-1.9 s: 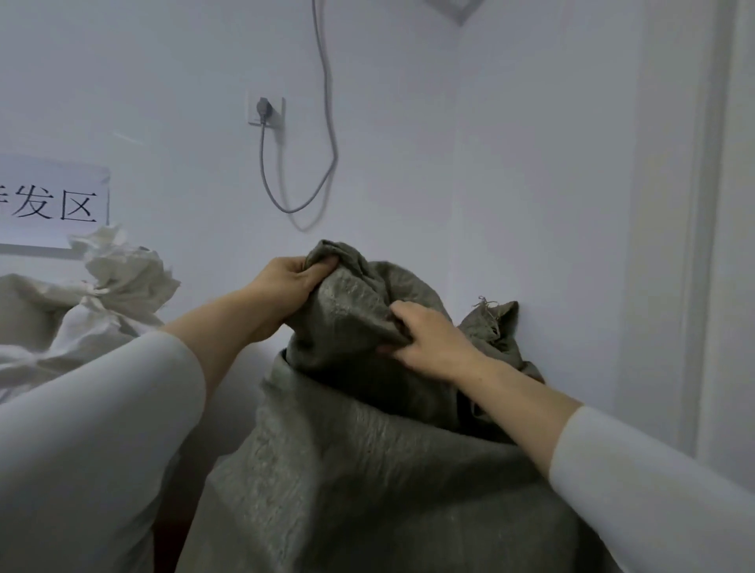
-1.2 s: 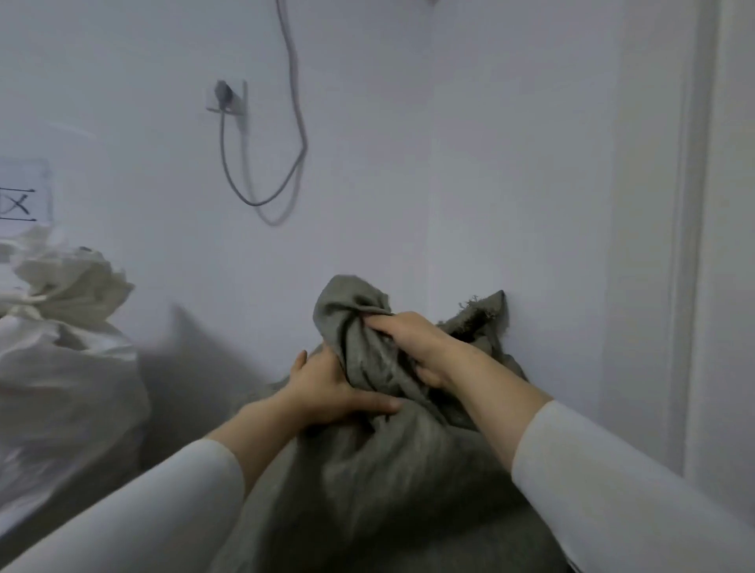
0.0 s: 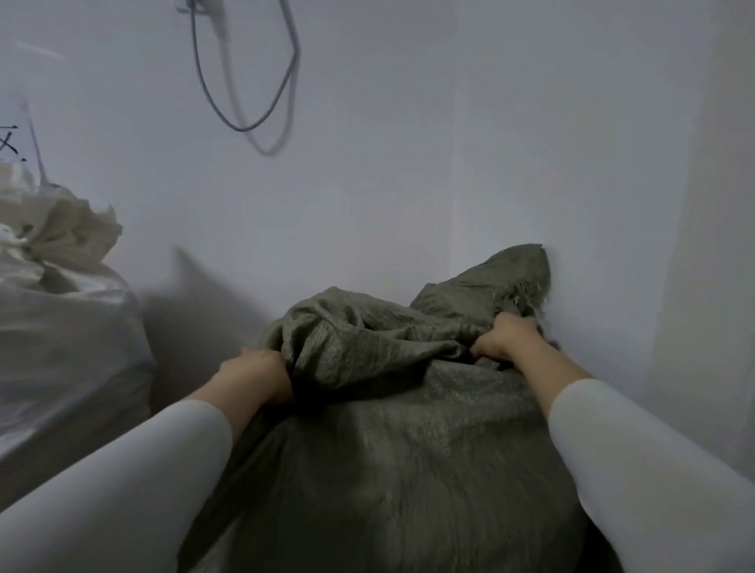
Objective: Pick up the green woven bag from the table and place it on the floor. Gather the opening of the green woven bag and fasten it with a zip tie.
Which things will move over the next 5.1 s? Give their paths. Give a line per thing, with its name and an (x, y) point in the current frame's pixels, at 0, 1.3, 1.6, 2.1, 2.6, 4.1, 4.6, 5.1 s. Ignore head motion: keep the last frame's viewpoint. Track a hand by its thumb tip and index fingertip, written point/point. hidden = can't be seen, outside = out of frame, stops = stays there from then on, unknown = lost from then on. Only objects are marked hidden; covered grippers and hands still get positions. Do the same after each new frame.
left hand: (298, 397)/(269, 352) outside unknown

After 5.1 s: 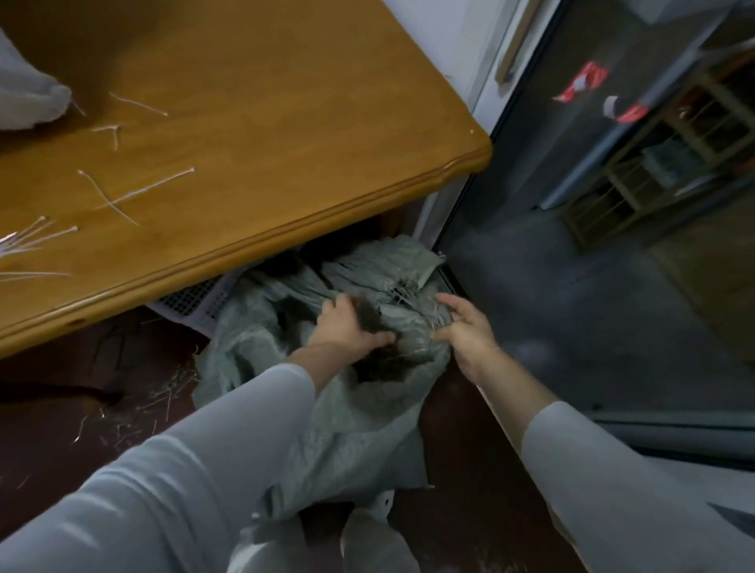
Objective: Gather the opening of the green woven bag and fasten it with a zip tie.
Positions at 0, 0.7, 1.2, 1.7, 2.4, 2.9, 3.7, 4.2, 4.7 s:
green woven bag: (342, 390) (340, 384) (326, 383) (319, 382) (381, 366) (397, 385) (363, 377) (363, 383) (374, 369)
left hand: (397, 329)/(351, 299) (332, 281)/(333, 278) (335, 264)/(315, 286) (299, 270)/(289, 283) (466, 363)/(464, 306) (442, 285)/(447, 281) (408, 244)/(413, 242) (412, 373)/(404, 348) (404, 303)/(395, 306)
right hand: (428, 338)/(431, 294) (439, 317)/(438, 321) (399, 320)/(434, 325) (418, 311)/(416, 303) (536, 255)/(513, 259) (534, 271)/(521, 275) (442, 296)/(444, 288) (455, 305)/(456, 290) (458, 303)/(460, 287)

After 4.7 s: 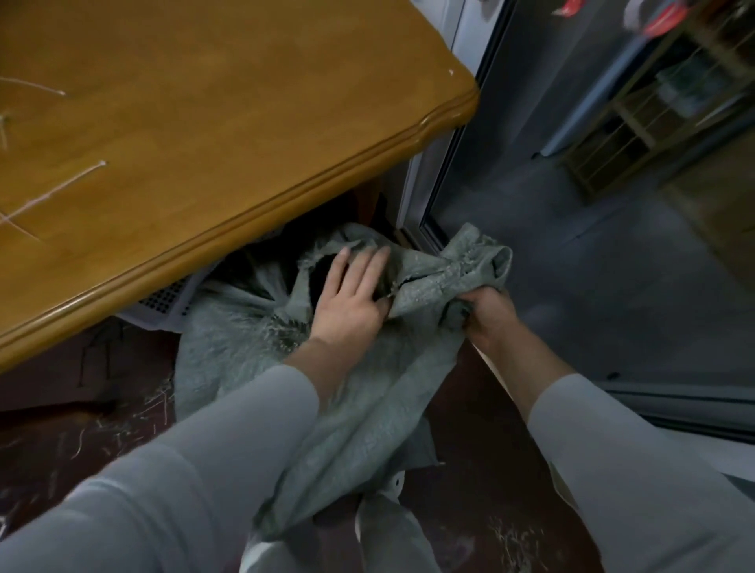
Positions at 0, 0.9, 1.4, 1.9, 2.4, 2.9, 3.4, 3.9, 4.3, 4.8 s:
green woven bag: (354, 384) (314, 388) (319, 378) (316, 377) (314, 371) (334, 383) (326, 368) (335, 378) (317, 381) (316, 388)
left hand: (383, 302)/(374, 305) (361, 273)/(362, 250) (326, 297)/(302, 257) (273, 234)/(273, 232) (304, 288)/(286, 227) (375, 368)/(388, 345) (357, 267)/(354, 261) (367, 278)/(358, 281) (370, 247)/(367, 270) (331, 316)/(349, 240)
right hand: (449, 295)/(449, 276) (349, 298)/(356, 276) (386, 302)/(397, 281) (399, 310)/(403, 287) (403, 309)/(401, 293) (406, 315)/(403, 294) (408, 296)/(406, 282) (414, 316)/(410, 299) (335, 343)/(327, 302) (372, 322)/(376, 299)

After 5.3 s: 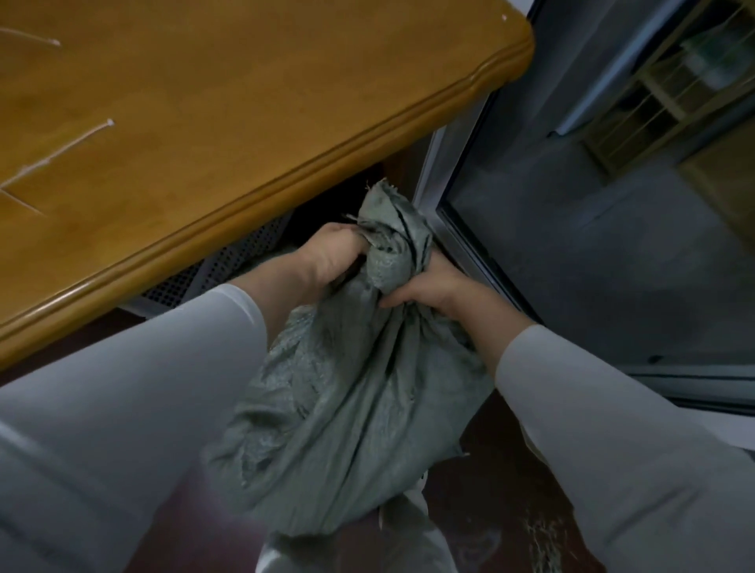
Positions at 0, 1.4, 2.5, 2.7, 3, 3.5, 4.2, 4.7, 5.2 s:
green woven bag: (354, 378) (340, 373) (340, 383) (342, 377) (339, 372) (311, 358) (315, 367) stops
left hand: (376, 253)/(394, 248) (329, 314)/(338, 288) (377, 262)/(390, 234) (377, 253)/(405, 228) (345, 345)/(314, 235) (355, 310)/(333, 286) (332, 309)/(307, 278) (351, 313)/(327, 262) (351, 332)/(336, 306)
right hand: (377, 305)/(376, 262) (391, 280)/(396, 264) (319, 322)/(334, 288) (361, 286)/(366, 274) (348, 302)/(366, 274) (280, 263)/(295, 257) (320, 293)/(275, 300) (350, 310)/(356, 295) (351, 250)/(324, 281)

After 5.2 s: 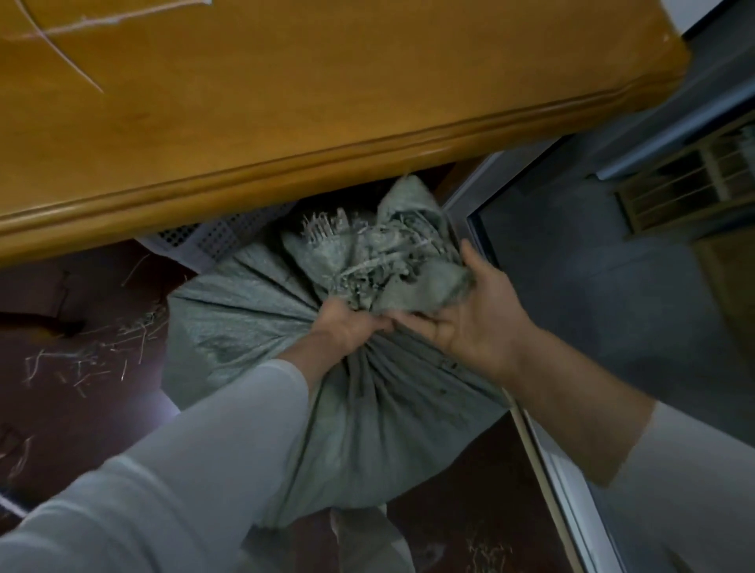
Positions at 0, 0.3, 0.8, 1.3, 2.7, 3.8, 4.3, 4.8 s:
green woven bag: (348, 360) (343, 362) (345, 363) (338, 371) (309, 364) (325, 390) (331, 381) (336, 373)
white zip tie: (112, 18) (112, 18) (112, 18) (112, 18) (155, 31) (356, 216) hidden hidden
left hand: (390, 327)/(375, 293) (398, 315)/(379, 289) (398, 321)/(377, 282) (386, 291)/(359, 291) (245, 276)/(307, 291) (337, 282)/(320, 313) unknown
right hand: (443, 243)/(398, 268) (403, 331)/(358, 312) (399, 301)/(407, 298) (359, 291)/(326, 247) (226, 28)/(226, 17) (374, 276)/(373, 287) unknown

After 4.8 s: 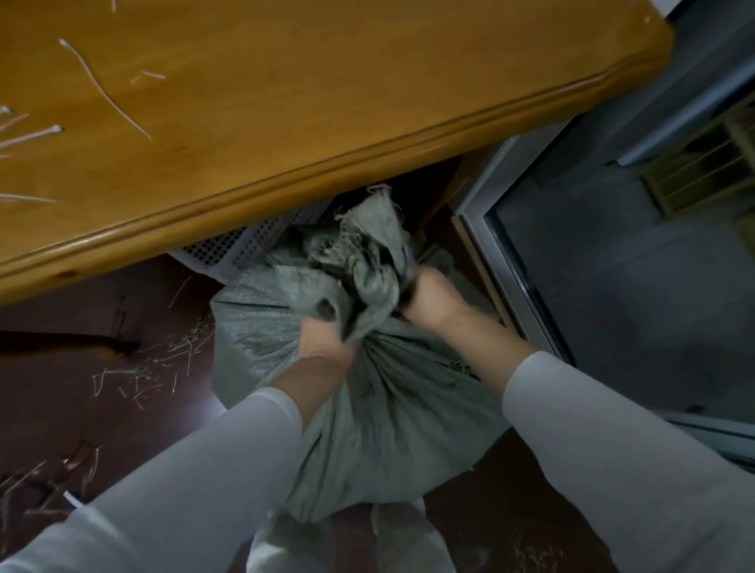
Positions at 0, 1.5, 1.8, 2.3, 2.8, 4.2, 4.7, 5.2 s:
green woven bag: (360, 360) (348, 374) (348, 374) (351, 375) (350, 373) (357, 369) stops
white zip tie: hidden hidden hidden (374, 337) (378, 340) (377, 338) (385, 316) (373, 329)
left hand: (363, 319)/(343, 306) (377, 312)/(372, 328) (380, 321)/(409, 292) (375, 349)/(378, 329) (380, 349)/(378, 337) (368, 338)/(369, 338) (378, 314)/(378, 312) (368, 320)/(370, 319)
right hand: (386, 297)/(388, 303) (363, 329)/(363, 329) (377, 332)/(376, 346) (376, 336)/(374, 339) (397, 348)/(380, 343) (379, 347)/(377, 340) (397, 314)/(389, 307) (383, 324)/(382, 311)

